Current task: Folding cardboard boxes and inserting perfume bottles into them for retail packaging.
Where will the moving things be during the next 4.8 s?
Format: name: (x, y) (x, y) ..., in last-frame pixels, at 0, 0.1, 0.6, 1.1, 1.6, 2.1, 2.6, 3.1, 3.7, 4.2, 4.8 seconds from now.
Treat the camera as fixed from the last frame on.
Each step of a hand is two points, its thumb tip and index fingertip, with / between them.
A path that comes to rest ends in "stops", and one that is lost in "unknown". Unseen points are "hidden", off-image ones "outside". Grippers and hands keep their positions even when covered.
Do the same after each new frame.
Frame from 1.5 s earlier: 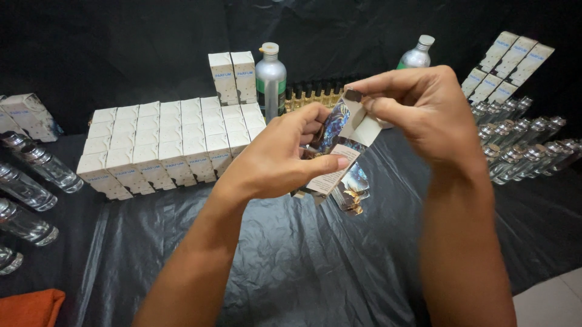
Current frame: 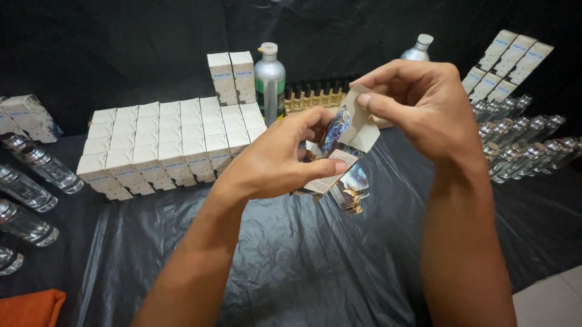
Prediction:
printed cardboard perfume box: (339, 148) (339, 147) (328, 132) (335, 141) (334, 147) (333, 145) (332, 146) (330, 145) (341, 118) (347, 131) (342, 129)
left hand: (346, 166)/(347, 140) (346, 167)/(347, 132) (343, 137)/(315, 82) (349, 149)/(326, 92) (352, 148)/(342, 117) (350, 140)/(329, 105) (349, 150)/(328, 101) (346, 139)/(337, 107) (326, 137)/(315, 85) (356, 149)/(341, 121) (350, 143)/(336, 120)
right hand: (357, 99)/(353, 89) (359, 93)/(355, 87) (361, 99)/(354, 77) (354, 101)/(353, 78) (378, 83)/(360, 61) (355, 105)/(354, 102) (357, 111)/(357, 107) (358, 123)/(352, 110) (359, 114)/(383, 47) (363, 97)/(383, 54) (348, 96)/(342, 90)

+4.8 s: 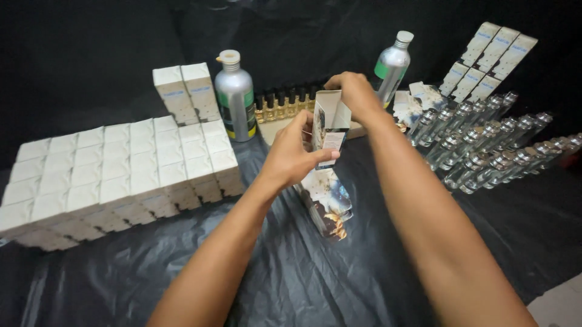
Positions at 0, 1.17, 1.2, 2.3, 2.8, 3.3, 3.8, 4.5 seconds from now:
printed cardboard perfume box: (329, 138) (302, 174) (299, 176) (251, 218) (249, 223) stops
left hand: (338, 154)/(322, 128) (308, 194)/(294, 162) (306, 196)/(291, 164) (266, 234)/(249, 205) (263, 231)/(229, 184) (260, 229)/(247, 199) (257, 227)/(252, 205) (256, 225)/(240, 207)
right hand: (333, 96)/(326, 90) (325, 60)/(329, 58) (321, 66)/(325, 64) (252, 214)/(254, 212) (256, 211)/(266, 190) (265, 219)/(253, 201) (269, 180)/(259, 161) (254, 217)/(253, 212)

